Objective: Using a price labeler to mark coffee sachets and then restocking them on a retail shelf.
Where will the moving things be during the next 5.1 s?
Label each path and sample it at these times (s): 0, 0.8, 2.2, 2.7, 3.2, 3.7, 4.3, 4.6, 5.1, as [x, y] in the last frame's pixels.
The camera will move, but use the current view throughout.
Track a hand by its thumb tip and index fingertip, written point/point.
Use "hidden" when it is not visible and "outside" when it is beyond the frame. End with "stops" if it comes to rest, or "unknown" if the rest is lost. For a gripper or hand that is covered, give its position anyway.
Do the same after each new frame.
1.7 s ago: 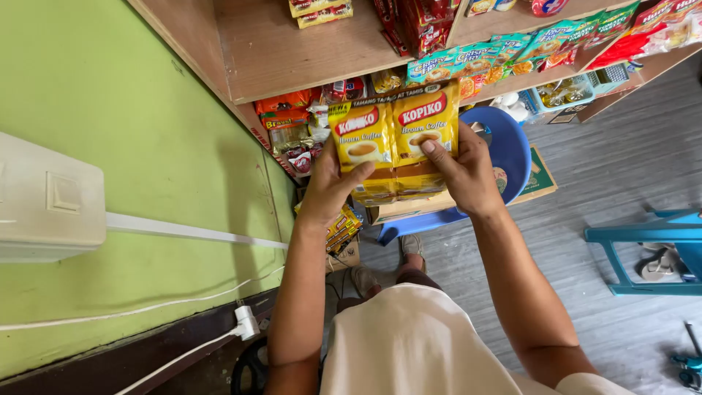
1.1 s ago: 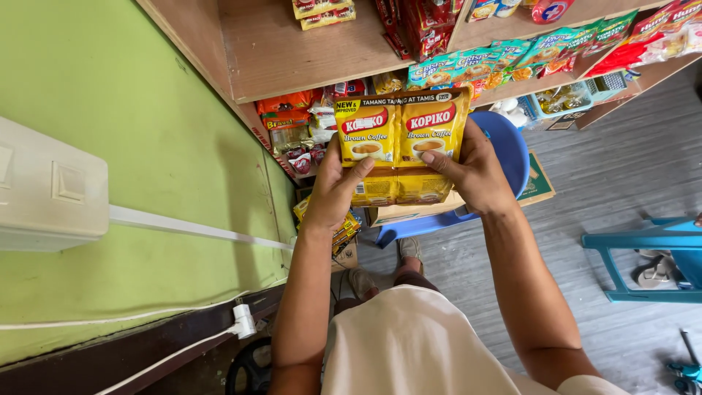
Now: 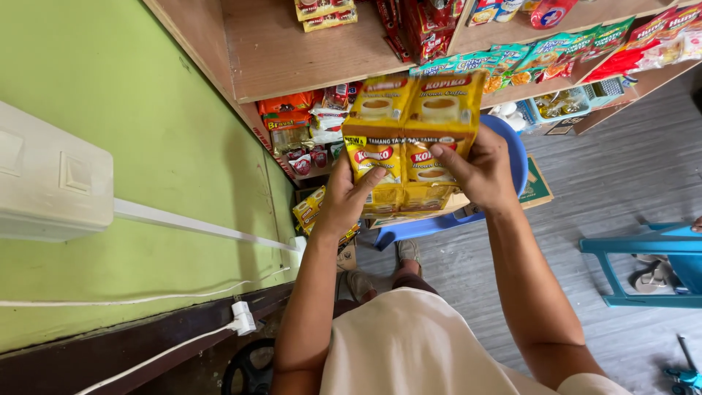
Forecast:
yellow Kopiko coffee sachet bundle: [410, 140] [407, 180] [420, 154] [372, 172] [364, 177] [348, 178] [336, 184] [367, 189] [381, 221]
left hand: [383, 168]/[377, 146] [387, 180]/[378, 170] [402, 206]/[390, 174] [360, 181]/[347, 162] [343, 185]/[333, 164] [318, 190]/[323, 164] [301, 187]/[306, 164] [339, 195]/[333, 168] [362, 226]/[355, 198]
right hand: [435, 150]/[436, 136] [489, 171]/[460, 126] [447, 142]/[452, 127] [436, 223]/[432, 198] [412, 210]/[409, 195] [399, 204]/[399, 191] [419, 231]/[413, 231] [402, 243]/[420, 208] [420, 202]/[406, 191]

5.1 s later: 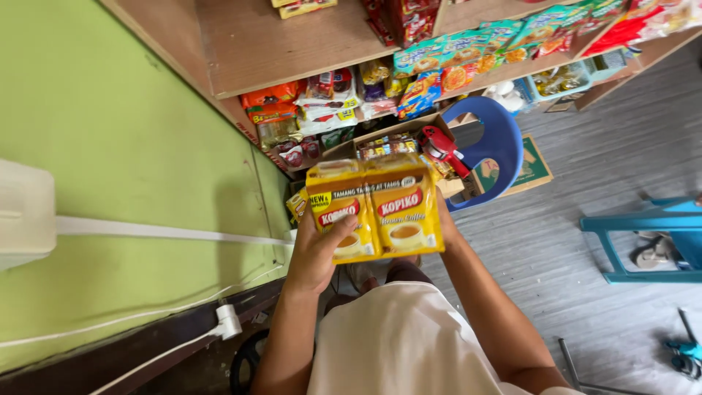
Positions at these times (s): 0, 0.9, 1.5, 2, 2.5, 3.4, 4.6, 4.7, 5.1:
yellow Kopiko coffee sachet bundle: [373, 211] [391, 226] [383, 228] [377, 215] [366, 204] [403, 183] [253, 60] [257, 58] [253, 42]
left hand: [351, 217]/[344, 188] [366, 234]/[362, 210] [359, 237]/[328, 197] [355, 221]/[347, 205] [325, 196]/[341, 193] [395, 201]/[369, 178] [258, 82]/[224, 57] [257, 79]/[231, 54] [298, 95]/[258, 59]
right hand: [414, 189]/[400, 178] [420, 213]/[412, 199] [425, 198]/[403, 196] [431, 176]/[390, 180] [397, 231]/[388, 186] [414, 176]/[406, 168] [316, 96]/[311, 67] [314, 98]/[305, 66] [317, 98]/[310, 70]

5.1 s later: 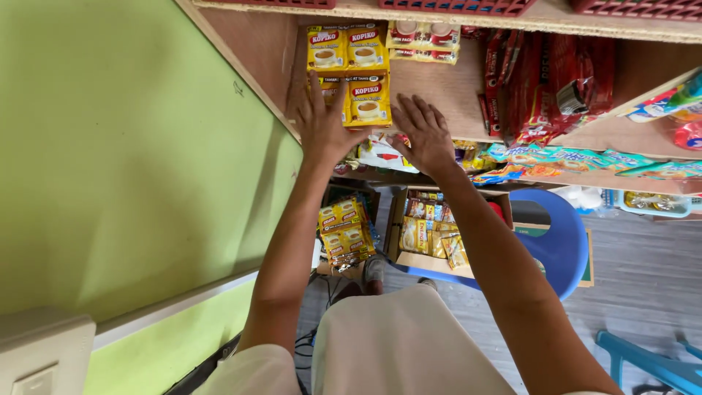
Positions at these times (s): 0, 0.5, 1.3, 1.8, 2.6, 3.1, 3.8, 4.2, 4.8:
yellow Kopiko coffee sachet bundle: [349, 74] [343, 66] [366, 34] [359, 35] [359, 30] [349, 32] stops
left hand: [368, 131]/[345, 79] [344, 118]/[352, 80] [359, 49]/[357, 23] [351, 56]/[361, 28] [353, 45]/[341, 18] [410, 77]/[403, 41] [437, 51]/[431, 14] [425, 60]/[441, 25] [333, 244]/[325, 243]

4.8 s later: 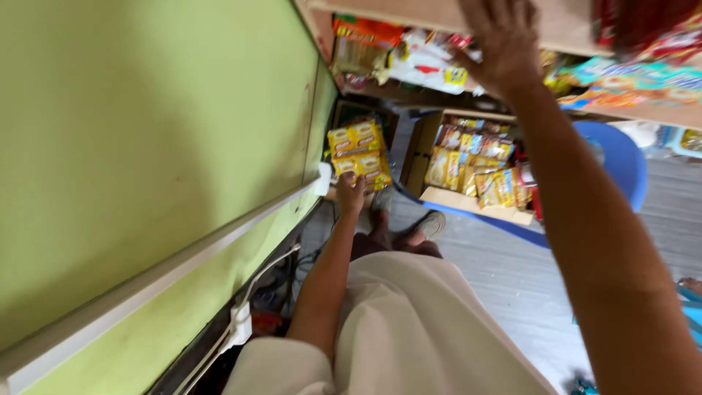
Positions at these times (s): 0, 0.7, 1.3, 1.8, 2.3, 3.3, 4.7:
yellow Kopiko coffee sachet bundle: [359, 156] [348, 162] [343, 153] [356, 181] [416, 204] [484, 242] [469, 218]
left hand: [362, 174]/[352, 172] [357, 172]/[366, 180] [348, 169]/[349, 166] [355, 200]/[347, 187] [403, 231]/[395, 169] [461, 200]/[474, 180] [446, 180]/[446, 173]
right hand: [452, 50]/outside [454, 54]/[466, 16] [461, 51]/[473, 5] [449, 53]/outside [454, 202]/[463, 186] [488, 268]/[488, 245] [467, 236]/[467, 231]

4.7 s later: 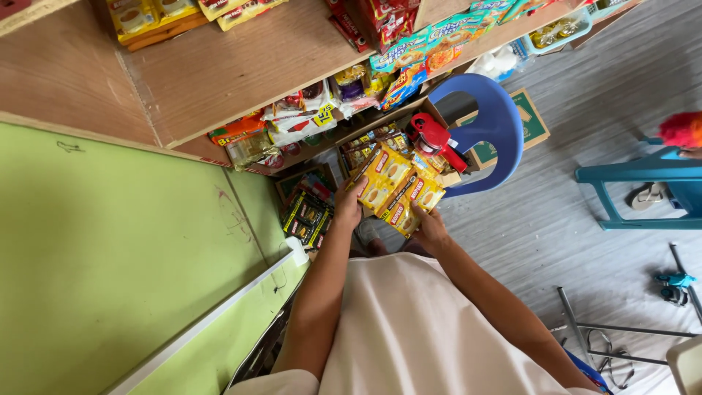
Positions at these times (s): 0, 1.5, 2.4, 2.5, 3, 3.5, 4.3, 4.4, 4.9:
yellow Kopiko coffee sachet bundle: [398, 190] [432, 204] [427, 205] [425, 206] [382, 224] [382, 193] [408, 186] stops
left hand: [364, 177]/[364, 172] [424, 251]/[451, 243] [395, 270]/[421, 253] [376, 244]/[392, 236] [314, 181]/[346, 175] [361, 197]/[355, 170] [379, 195]/[388, 194] [380, 189]/[392, 188] [402, 200]/[397, 185]
right hand: [413, 203]/[412, 199] [452, 213]/[434, 202] [455, 183]/[430, 166] [455, 186]/[430, 168] [410, 205]/[386, 201] [421, 208]/[404, 178] [433, 185]/[445, 170] [434, 185]/[442, 172] [438, 187]/[439, 178]

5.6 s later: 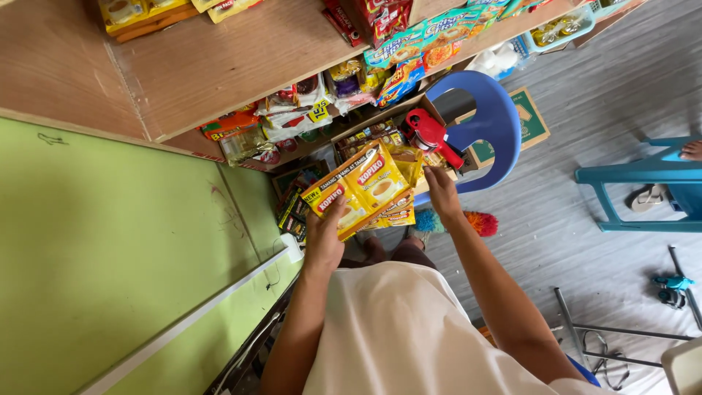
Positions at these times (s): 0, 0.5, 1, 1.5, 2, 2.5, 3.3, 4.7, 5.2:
yellow Kopiko coffee sachet bundle: [362, 192] [340, 192] [350, 182] [356, 167] [400, 153] [413, 165] [438, 150] [436, 154] [428, 157]
red price labeler: [430, 134] [422, 130] [423, 131] [469, 162] [511, 177] [467, 186] [450, 185] [443, 180] [442, 181]
left hand: [342, 201]/[343, 189] [314, 203]/[316, 187] [314, 190]/[326, 180] [317, 174]/[338, 161] [363, 164]/[375, 142] [387, 177]/[395, 158] [403, 175]/[417, 157] [397, 165]/[414, 155] [396, 165]/[414, 152]
right hand: [427, 170]/[424, 167] [429, 165]/[441, 140] [432, 162]/[446, 141] [438, 191]/[440, 181] [464, 212]/[466, 207] [454, 224]/[453, 208] [444, 223]/[442, 209] [440, 216]/[440, 199] [436, 221]/[435, 204]

